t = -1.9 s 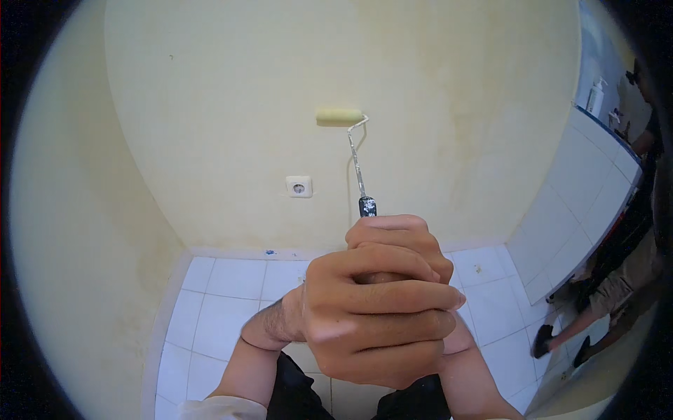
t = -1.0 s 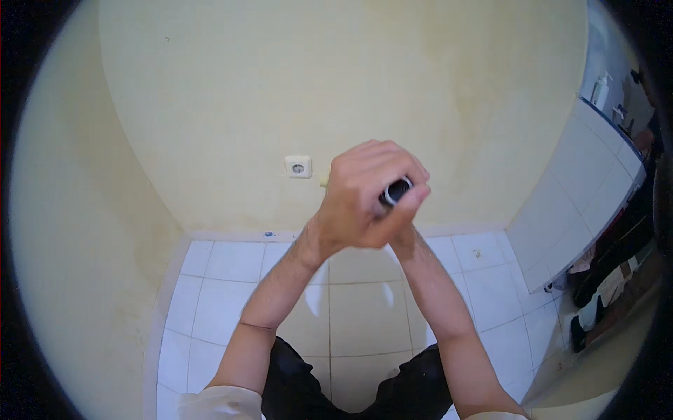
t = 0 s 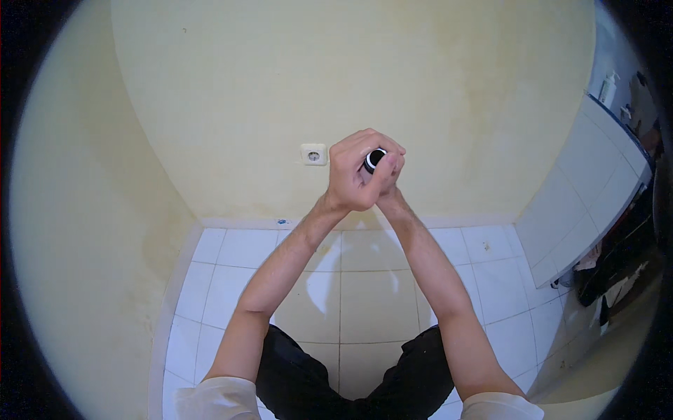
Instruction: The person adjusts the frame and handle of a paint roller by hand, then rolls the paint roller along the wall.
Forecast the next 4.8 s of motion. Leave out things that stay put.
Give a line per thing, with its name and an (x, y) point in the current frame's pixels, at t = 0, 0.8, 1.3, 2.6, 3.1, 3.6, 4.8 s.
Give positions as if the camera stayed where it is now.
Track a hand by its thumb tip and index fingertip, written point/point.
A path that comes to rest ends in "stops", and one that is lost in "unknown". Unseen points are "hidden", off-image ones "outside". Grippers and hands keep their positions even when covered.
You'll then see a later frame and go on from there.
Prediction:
long-handled yellow paint roller: (375, 160) (358, 130) (372, 127) (375, 105) (374, 75) (380, 78) (341, 135)
left hand: (392, 155)/(392, 157) (369, 188)/(384, 203) (346, 207)/(372, 225) (359, 187)/(380, 203) (398, 207)/(396, 213) (408, 224)/(405, 230) (366, 108)/(358, 81)
right hand: (354, 157)/(363, 158) (353, 235)/(361, 228) (359, 243)/(374, 239) (359, 207)/(371, 200) (359, 168)/(373, 167) (368, 180)/(383, 176) (304, 246)/(317, 242)

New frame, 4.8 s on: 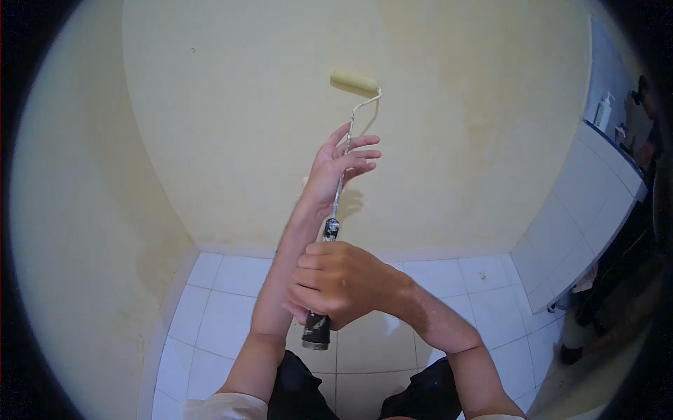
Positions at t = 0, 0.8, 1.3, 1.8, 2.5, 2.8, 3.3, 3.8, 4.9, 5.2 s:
long-handled yellow paint roller: (340, 189) (346, 196) (346, 178) (377, 168) (369, 132) (359, 110) (357, 122) (360, 120) (421, 70) (421, 70)
left hand: (363, 157)/(355, 126) (349, 168)/(350, 160) (352, 181)/(354, 170) (366, 196)/(374, 189) (366, 192)/(365, 175) (370, 191)/(366, 178) (370, 187)/(366, 173) (368, 187)/(366, 157) (418, 194)/(417, 153) (429, 204)/(427, 163)
right hand: (303, 297)/(316, 294) (359, 315)/(342, 298) (345, 284)/(334, 274) (332, 280)/(324, 260) (345, 272)/(368, 250) (336, 265)/(372, 257) (346, 248)/(382, 253) (348, 244)/(369, 247) (424, 156)/(433, 151) (421, 156)/(424, 154)

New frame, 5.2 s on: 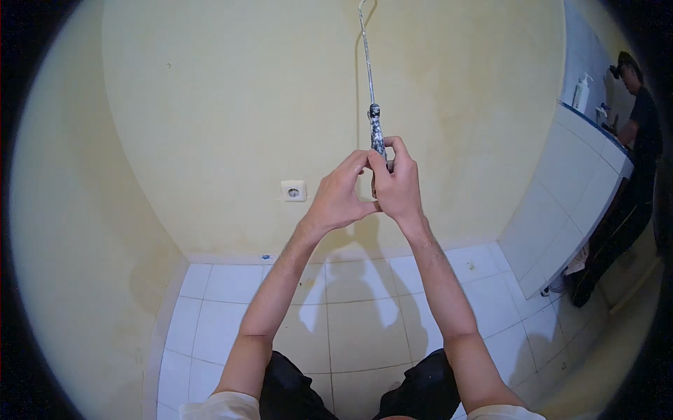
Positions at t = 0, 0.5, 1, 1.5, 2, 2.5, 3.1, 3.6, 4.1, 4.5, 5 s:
long-handled yellow paint roller: (369, 73) (369, 78) (371, 79) (374, 84) (375, 79) (363, 116) (359, 188) (362, 114) (361, 77) (361, 76) (424, 75)
left hand: (386, 200)/(380, 161) (385, 198)/(368, 146) (383, 194)/(369, 149) (389, 195)/(378, 155) (381, 186)/(370, 141) (350, 167)/(346, 148) (365, 192)/(353, 177) (353, 170)/(349, 161) (364, 157)/(368, 151) (373, 168)/(371, 156) (401, 198)/(390, 147)
right hand: (373, 154)/(378, 152) (374, 151)/(380, 154) (376, 170)/(380, 152) (381, 198)/(394, 136) (377, 195)/(412, 124) (370, 224)/(365, 179) (368, 278)/(356, 261) (369, 223)/(356, 191) (362, 199)/(376, 132) (366, 162)/(371, 148) (401, 140)/(394, 143)

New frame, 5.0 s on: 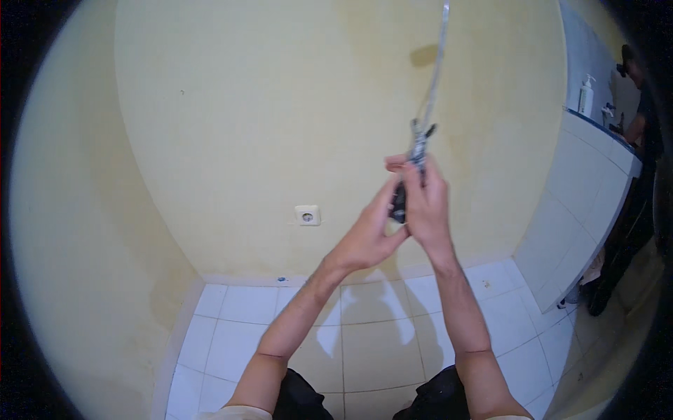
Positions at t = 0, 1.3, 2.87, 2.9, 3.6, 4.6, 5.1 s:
long-handled yellow paint roller: (432, 94) (436, 110) (326, 129) (323, 133) (323, 266) (330, 285) (313, 285)
left hand: (412, 222)/(401, 170) (393, 232)/(399, 197) (338, 194)/(333, 169) (333, 188)/(328, 167) (321, 231)/(330, 245) (326, 258)/(332, 271) (309, 256)/(313, 271)
right hand: (411, 162)/(404, 165) (435, 187)/(441, 200) (363, 193)/(373, 195) (358, 202)/(368, 202) (319, 334)/(323, 337) (328, 351)/(330, 354) (309, 355)/(312, 357)

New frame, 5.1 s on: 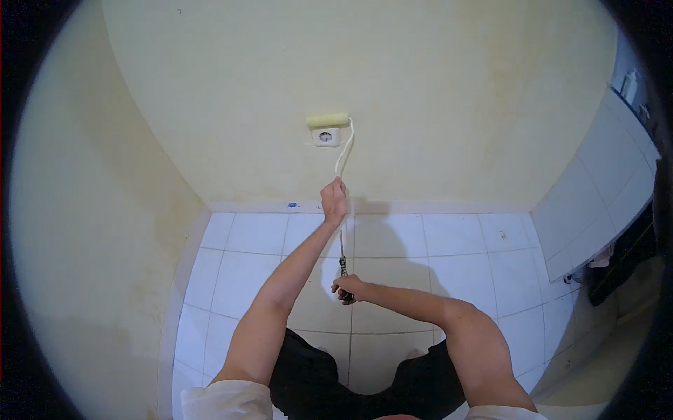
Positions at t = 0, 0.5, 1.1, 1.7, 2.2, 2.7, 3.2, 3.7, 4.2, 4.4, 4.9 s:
long-handled yellow paint roller: (341, 210) (335, 221) (334, 214) (328, 199) (322, 175) (338, 49) (346, 5) (380, 0) (393, 13) (389, 23) (379, 78)
left hand: (338, 178)/(342, 195) (333, 187)/(336, 205) (332, 181)/(337, 199) (328, 164)/(331, 181) (321, 125)/(331, 145) (325, 82)/(344, 89) (324, 80)/(342, 80) (366, 125)/(365, 92) (370, 96)/(389, 100) (367, 92)/(387, 98) (369, 101)/(386, 106)
right hand: (332, 288)/(334, 291) (326, 299)/(327, 301) (324, 291)/(326, 294) (317, 279)/(319, 282) (313, 254)/(316, 257) (357, 157)/(350, 142) (395, 130)/(382, 113) (400, 126)/(382, 100) (393, 114)/(378, 102) (387, 114)/(374, 107) (369, 142)/(360, 150)

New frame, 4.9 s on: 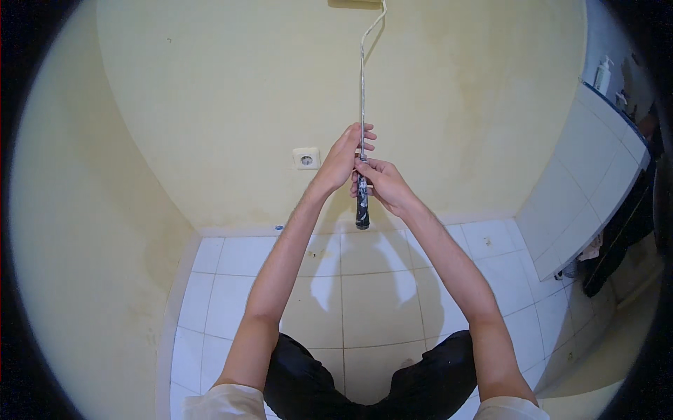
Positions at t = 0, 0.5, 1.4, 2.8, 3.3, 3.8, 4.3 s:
long-handled yellow paint roller: (363, 105) (368, 159) (370, 247) (368, 269) (373, 274) (379, 270) (376, 255)
left hand: (356, 125)/(370, 129) (352, 132)/(358, 135) (344, 142)/(351, 146) (343, 142)/(351, 148) (343, 143)/(351, 149) (340, 144)/(349, 151) (342, 135)/(349, 142)
right hand: (359, 161)/(351, 169) (356, 201)/(362, 212) (360, 229)/(362, 233) (360, 250)/(354, 251) (364, 254)/(360, 254) (368, 249)/(366, 252) (368, 227)/(365, 229)

